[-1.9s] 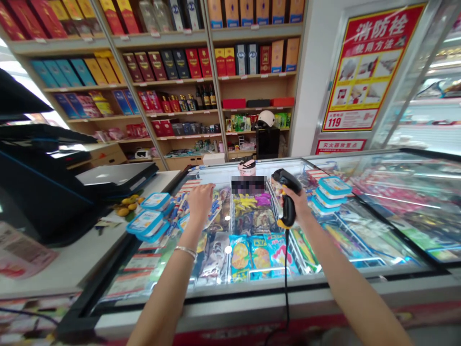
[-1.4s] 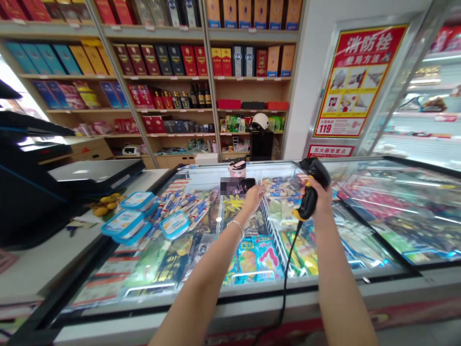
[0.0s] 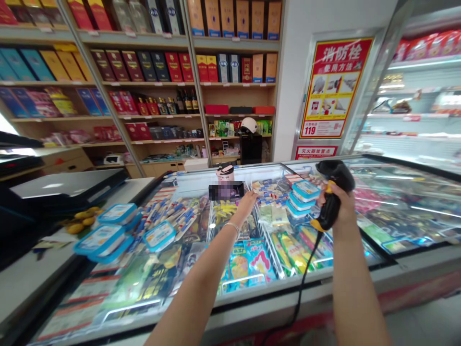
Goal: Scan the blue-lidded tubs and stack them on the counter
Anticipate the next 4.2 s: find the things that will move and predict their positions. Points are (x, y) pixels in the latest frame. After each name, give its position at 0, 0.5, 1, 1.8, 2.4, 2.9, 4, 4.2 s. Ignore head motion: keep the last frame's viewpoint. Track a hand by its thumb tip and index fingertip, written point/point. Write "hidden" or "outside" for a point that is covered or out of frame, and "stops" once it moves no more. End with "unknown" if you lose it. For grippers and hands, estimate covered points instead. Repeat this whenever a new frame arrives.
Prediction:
black and yellow barcode scanner: (333, 192) (339, 212) (288, 203) (241, 225) (240, 227) (239, 230) (355, 220) (358, 219)
small wrapped snack stick: hidden (254, 191) (218, 196) (207, 204) (160, 207) hidden hidden hidden
left hand: (257, 200)/(259, 199) (256, 199)/(259, 198) (212, 203)/(215, 198) (211, 210)/(212, 206) (174, 208)/(174, 206) (171, 212)/(171, 213) (312, 193)/(295, 179) (319, 198)/(295, 176)
right hand: (328, 186)/(327, 186) (337, 203)/(338, 208) (284, 194)/(288, 193) (231, 216)/(241, 212) (229, 218)/(235, 217) (227, 221)/(233, 220) (352, 209)/(350, 209) (356, 210)/(355, 213)

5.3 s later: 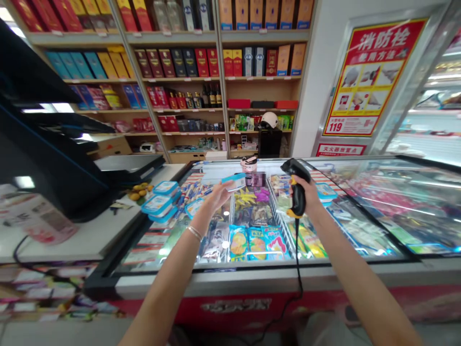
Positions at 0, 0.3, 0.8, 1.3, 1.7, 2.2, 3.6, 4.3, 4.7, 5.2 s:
black and yellow barcode scanner: (297, 186) (269, 198) (268, 202) (263, 208) (259, 213) (255, 213) (351, 215) (312, 189) (261, 205) (261, 209)
blue-lidded tub: (234, 182) (223, 181) (223, 184) (182, 180) (155, 196) (155, 196) (151, 196) stops
small wrapped snack stick: hidden hidden hidden hidden hidden hidden (285, 194) (244, 187) (226, 187) (226, 188)
left hand: (235, 182)/(237, 177) (221, 183)/(221, 181) (222, 188)/(220, 181) (194, 186)/(175, 174) (166, 199)/(140, 195) (166, 199)/(140, 195) (284, 195)/(285, 191) (247, 187)/(248, 185) (225, 188)/(227, 185) (228, 191)/(230, 187)
right hand: (292, 177)/(294, 180) (259, 194)/(266, 185) (259, 199)/(266, 189) (260, 196)/(257, 203) (253, 203)/(252, 206) (249, 210)/(248, 209) (348, 206)/(346, 211) (309, 180)/(309, 180) (251, 198)/(260, 193) (251, 201)/(260, 197)

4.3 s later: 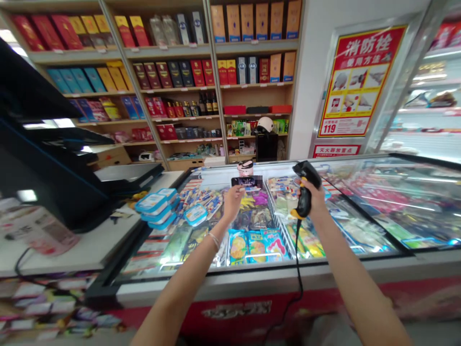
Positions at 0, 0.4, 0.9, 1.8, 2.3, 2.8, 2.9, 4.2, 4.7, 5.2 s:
black and yellow barcode scanner: (305, 189) (258, 207) (258, 210) (258, 211) (260, 210) (330, 213) (344, 217) (290, 213) (261, 218) (269, 214)
small wrapped snack stick: (241, 190) (224, 191) (224, 192) (204, 193) hidden hidden hidden hidden hidden hidden
small wrapped snack stick: hidden hidden hidden hidden hidden hidden hidden (237, 190) (221, 198) (193, 191)
left hand: (245, 190)/(245, 188) (223, 192)/(225, 189) (226, 195)/(228, 191) (211, 200)/(214, 199) (214, 197)/(216, 194) (278, 196)/(279, 193) (286, 200)/(287, 196) (243, 190)/(239, 194) (226, 196)/(222, 201) (198, 196)/(196, 195)
right hand: (302, 181)/(303, 180) (249, 200)/(258, 195) (249, 203)/(257, 199) (248, 204)/(251, 205) (251, 201)/(255, 201) (323, 204)/(325, 203) (340, 208)/(340, 207) (282, 206)/(292, 202) (249, 211)/(264, 203) (264, 205)/(265, 211)

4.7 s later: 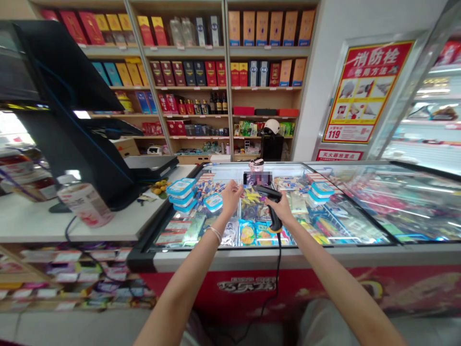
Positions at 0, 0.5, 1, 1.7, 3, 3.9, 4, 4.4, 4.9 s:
black and yellow barcode scanner: (273, 206) (279, 204) (278, 203) (311, 205) (341, 204) (267, 200) (269, 200) (270, 198) (267, 201)
small wrapped snack stick: (238, 187) (210, 182) hidden hidden hidden hidden hidden hidden hidden
small wrapped snack stick: hidden hidden hidden hidden hidden (241, 182) (242, 181) (241, 179) (209, 180)
left hand: (243, 186)/(239, 190) (215, 186)/(213, 185) (212, 186)/(210, 186) (242, 178)/(241, 177) unknown
right hand: (263, 199)/(275, 194) (275, 195)/(276, 201) (275, 196)/(276, 203) (308, 198)/(308, 200) (338, 195)/(337, 197) (262, 193)/(268, 192) (262, 193)/(269, 191) (263, 192)/(268, 192) (260, 195)/(262, 196)

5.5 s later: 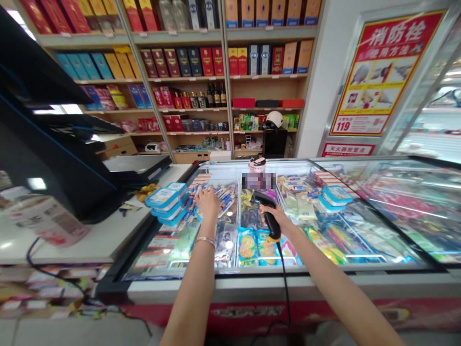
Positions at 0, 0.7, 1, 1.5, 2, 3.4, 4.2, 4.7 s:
black and yellow barcode scanner: (269, 212) (268, 212) (269, 213) (349, 215) (383, 221) (288, 229) (281, 237) (289, 239)
blue-lidded tub: (338, 194) (338, 194) (338, 194) (338, 194) (338, 191) (237, 202) (184, 232) (187, 228)
left hand: (214, 196)/(215, 193) (215, 195)/(216, 196) (215, 194)/(215, 192) (285, 192)/(285, 189) (343, 204)/(321, 180) (234, 203)/(235, 194) (195, 236)/(179, 225) (202, 231)/(185, 216)
right hand: (260, 206)/(263, 205) (261, 207)/(264, 205) (260, 207)/(263, 205) (343, 206)/(343, 205) (378, 212)/(378, 214) (273, 228)/(284, 209) (271, 229)/(276, 224) (281, 229)/(283, 229)

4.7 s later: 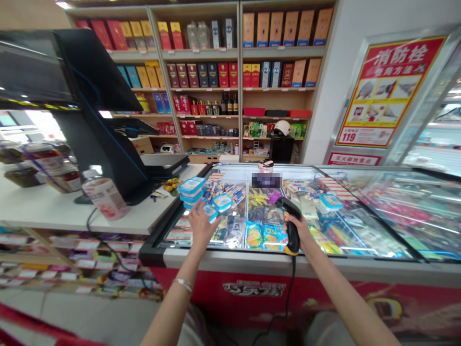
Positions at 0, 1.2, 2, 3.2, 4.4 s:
black and yellow barcode scanner: (292, 224) hidden (358, 210) (315, 192) (286, 206)
left hand: (219, 215)/(206, 201) (330, 207)/(324, 190) (314, 199)/(314, 195) (257, 188)/(259, 186) (253, 191)/(256, 189)

